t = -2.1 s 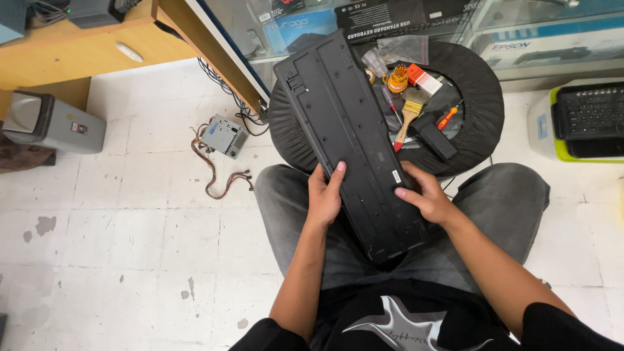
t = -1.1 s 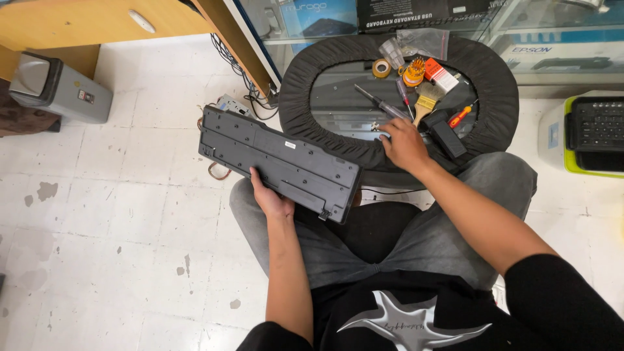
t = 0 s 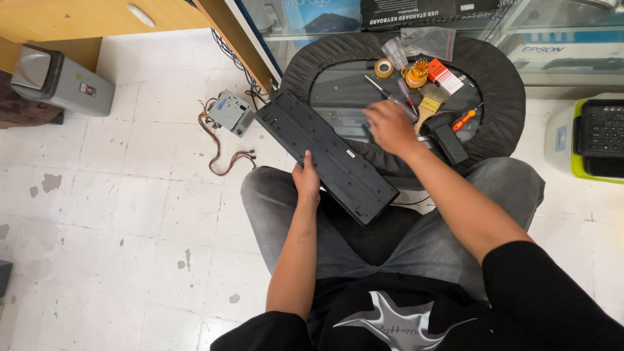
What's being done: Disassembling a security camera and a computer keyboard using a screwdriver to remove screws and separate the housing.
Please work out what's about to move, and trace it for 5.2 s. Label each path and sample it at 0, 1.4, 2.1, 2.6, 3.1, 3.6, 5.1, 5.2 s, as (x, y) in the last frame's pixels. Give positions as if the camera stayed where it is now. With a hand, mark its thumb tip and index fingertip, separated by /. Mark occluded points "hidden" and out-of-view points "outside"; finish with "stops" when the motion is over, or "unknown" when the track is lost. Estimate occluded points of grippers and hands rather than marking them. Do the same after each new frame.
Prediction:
black keyboard: (327, 157) (344, 144) stops
small clear plastic cup: (395, 54) (395, 54) (395, 54) (395, 54) (399, 47) (362, 125) (378, 132) (380, 131)
left hand: (306, 153)/(310, 160) (321, 137)/(302, 138) (331, 156)/(311, 147) (367, 101)/(360, 94) (407, 53)/(383, 47) (378, 131)/(348, 115) (383, 142)/(362, 120) (383, 142)/(362, 121)
right hand: (370, 120)/(364, 113) (392, 115)/(389, 115) (393, 115)/(389, 115) (393, 116)/(387, 111) (397, 113)/(392, 111) (393, 120)/(392, 111) (396, 132)/(400, 126) (394, 127)/(399, 121)

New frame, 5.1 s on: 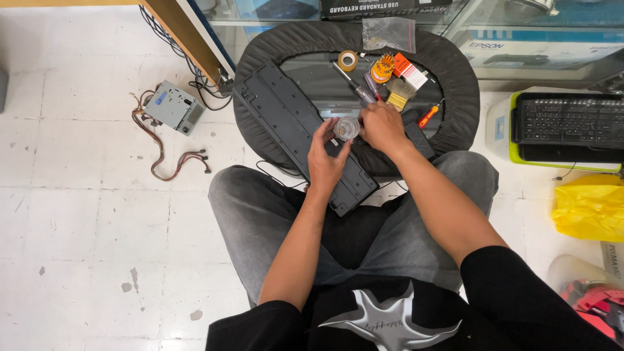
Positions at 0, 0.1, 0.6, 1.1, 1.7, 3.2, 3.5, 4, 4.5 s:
black handheld air blower: (419, 137) (419, 137) (419, 137) (419, 137) (419, 137) (452, 94) stops
right hand: (359, 127)/(363, 120) (358, 122)/(362, 115) (401, 89)/(399, 84) (433, 81)/(439, 73) (428, 79)/(431, 78) (438, 105)/(461, 96) (412, 122)/(411, 114) (406, 122)/(408, 116) (396, 129)/(398, 121)

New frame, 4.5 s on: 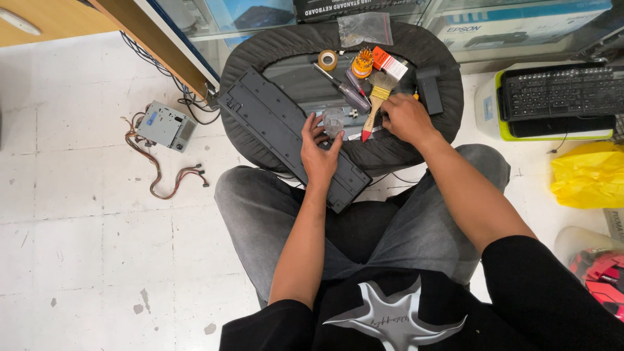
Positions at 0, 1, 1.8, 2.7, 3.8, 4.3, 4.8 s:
right hand: (383, 120)/(384, 112) (342, 109)/(341, 105) (348, 114)/(351, 109) (400, 101)/(398, 94) (374, 99)/(391, 99) (364, 85)/(370, 78) (360, 84)/(375, 64)

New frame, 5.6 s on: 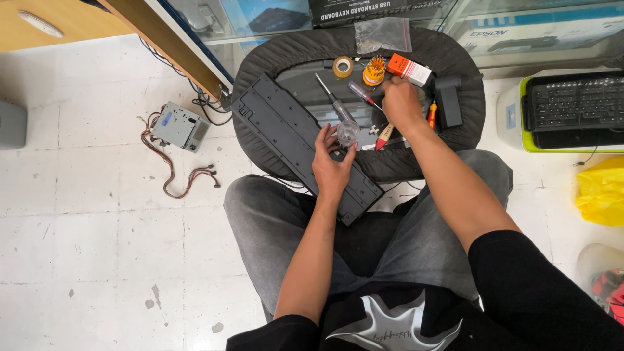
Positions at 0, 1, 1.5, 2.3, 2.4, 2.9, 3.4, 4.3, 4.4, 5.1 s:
orange screwdriver bit holder: (373, 71) (378, 68) (387, 69) (379, 77) stops
right hand: (387, 100)/(386, 95) (371, 74)/(390, 50) (382, 77)/(401, 58) (392, 90)/(390, 87) (395, 101)/(392, 96) (393, 107)/(387, 103) (389, 112)/(388, 109) (360, 116)/(356, 109) (372, 98)/(368, 93) (364, 81)/(358, 59)

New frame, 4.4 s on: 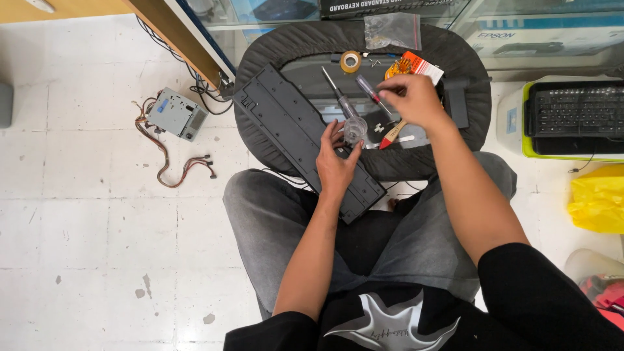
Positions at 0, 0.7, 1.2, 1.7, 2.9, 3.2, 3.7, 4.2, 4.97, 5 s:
right hand: (380, 96)/(376, 90) (371, 78)/(366, 54) (390, 83)/(377, 72) (386, 96)/(378, 81) (371, 97)/(370, 86) (367, 99)/(373, 86) (362, 109)/(355, 94) (376, 100)/(369, 91) (378, 109)/(382, 99) (378, 110)/(382, 98)

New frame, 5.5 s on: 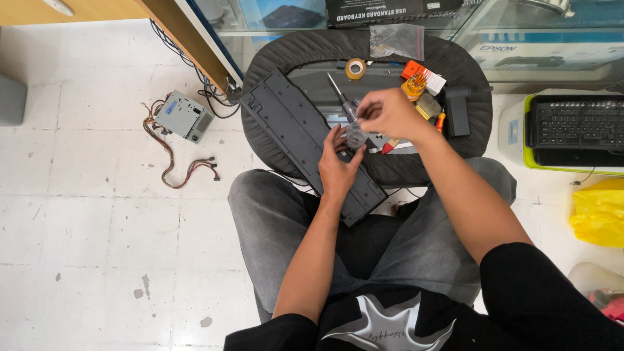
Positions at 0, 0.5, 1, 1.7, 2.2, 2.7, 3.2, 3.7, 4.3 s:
small clear plastic cup: (355, 136) (356, 136) (353, 133) (348, 133) (349, 133) (349, 131) (340, 130) (335, 128) (342, 131)
left hand: (362, 147)/(334, 125) (362, 148)/(334, 127) (360, 145)/(331, 124) (355, 143)/(326, 123) (355, 142)/(327, 123) (358, 144)/(330, 124) (349, 140)/(320, 124) (348, 138)/(312, 126) (353, 140)/(318, 126)
right hand: (360, 123)/(357, 112) (380, 86)/(380, 76) (365, 92)/(367, 82) (371, 61)/(370, 55) (363, 69)/(364, 64) (341, 59)/(337, 49) (297, 68)/(293, 64) (301, 69)/(302, 68) (340, 111)/(336, 98)

